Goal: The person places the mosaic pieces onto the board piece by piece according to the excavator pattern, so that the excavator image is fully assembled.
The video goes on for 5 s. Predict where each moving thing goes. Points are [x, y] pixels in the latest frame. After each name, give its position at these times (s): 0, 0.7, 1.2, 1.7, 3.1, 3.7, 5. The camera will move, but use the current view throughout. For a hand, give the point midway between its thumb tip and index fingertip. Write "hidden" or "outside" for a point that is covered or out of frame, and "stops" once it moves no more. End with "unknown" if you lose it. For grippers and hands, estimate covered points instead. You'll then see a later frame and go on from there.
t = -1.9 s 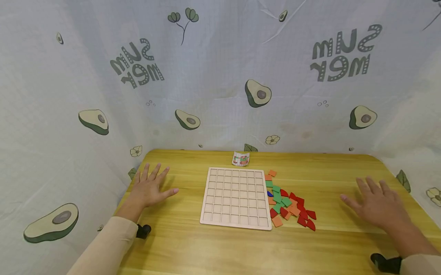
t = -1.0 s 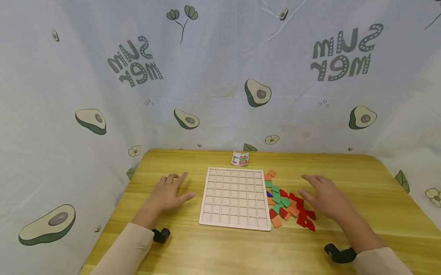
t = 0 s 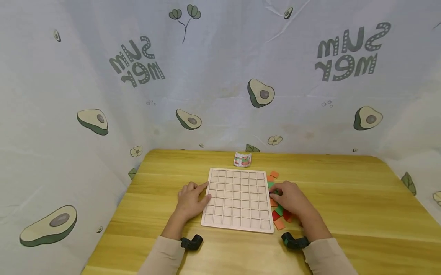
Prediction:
blue semicircle tile: [275, 193] [279, 189] [281, 191] [272, 191] [277, 191] [265, 188] [265, 189]
right hand: [279, 197] [286, 193] [289, 194] [283, 194] [284, 195] [272, 191] [286, 204]

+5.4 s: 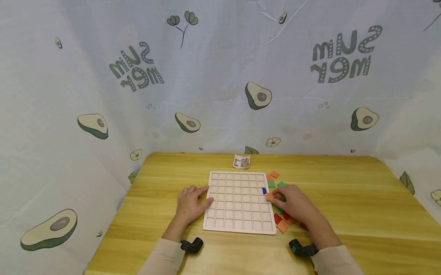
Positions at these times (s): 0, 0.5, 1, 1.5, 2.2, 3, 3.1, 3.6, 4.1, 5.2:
red quarter-circle tile: [278, 218] [278, 218] [278, 218] [277, 219] [273, 212] [268, 204] [265, 206] stops
red quarter-circle tile: [287, 217] [287, 217] [287, 217] [287, 217] [287, 217] [287, 217] [287, 217] [287, 217] [287, 217] [280, 203]
right hand: [280, 201] [274, 201] [277, 205] [285, 222] [293, 208] [277, 211] [274, 212] [272, 211] [291, 203] [289, 207]

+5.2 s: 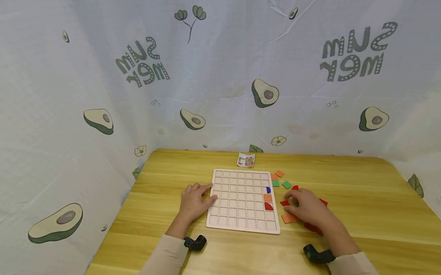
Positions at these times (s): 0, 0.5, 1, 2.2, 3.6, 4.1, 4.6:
red quarter-circle tile: [285, 203] [283, 203] [272, 215] stops
orange square tile: [287, 218] [287, 218] hidden [287, 218] [261, 215] stops
right hand: [294, 208] [291, 207] [278, 218] [297, 220] [272, 220] stops

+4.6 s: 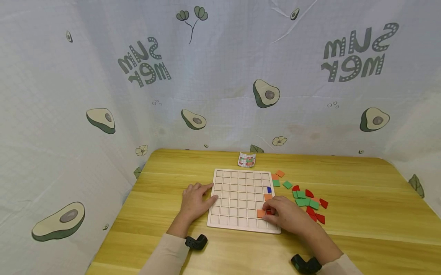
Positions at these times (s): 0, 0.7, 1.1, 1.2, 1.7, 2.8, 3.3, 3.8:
orange square tile: hidden hidden [294, 217] [294, 217] [286, 215] [261, 205] stops
right hand: [272, 218] [297, 214] [303, 221] [302, 221] [295, 219] [270, 209] [269, 208] [288, 200]

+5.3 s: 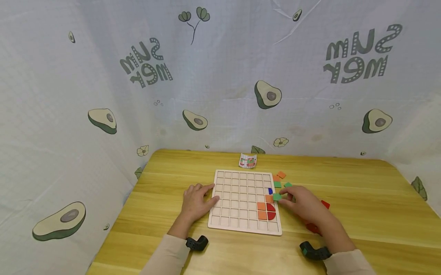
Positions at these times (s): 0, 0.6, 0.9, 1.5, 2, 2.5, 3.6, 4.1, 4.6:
green square tile: [277, 197] [261, 197] stops
green square tile: [288, 185] [288, 185] [288, 185] [288, 185] [288, 186] [280, 186] [259, 190] stops
right hand: [286, 201] [270, 201] [270, 201] [293, 190] [300, 190] [292, 190] [268, 193] [268, 193] [277, 190]

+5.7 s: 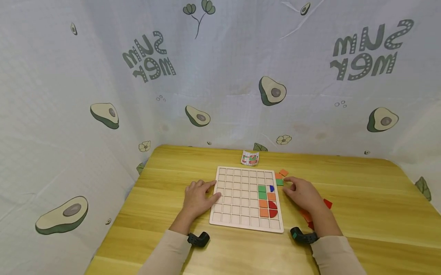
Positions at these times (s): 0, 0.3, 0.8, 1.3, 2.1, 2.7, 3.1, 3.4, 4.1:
red quarter-circle tile: hidden hidden [301, 187] [295, 191] [285, 186] [263, 183] stops
right hand: [292, 187] [291, 187] [308, 188] [307, 191] [292, 191] [270, 188] [269, 184] [269, 183] [280, 178]

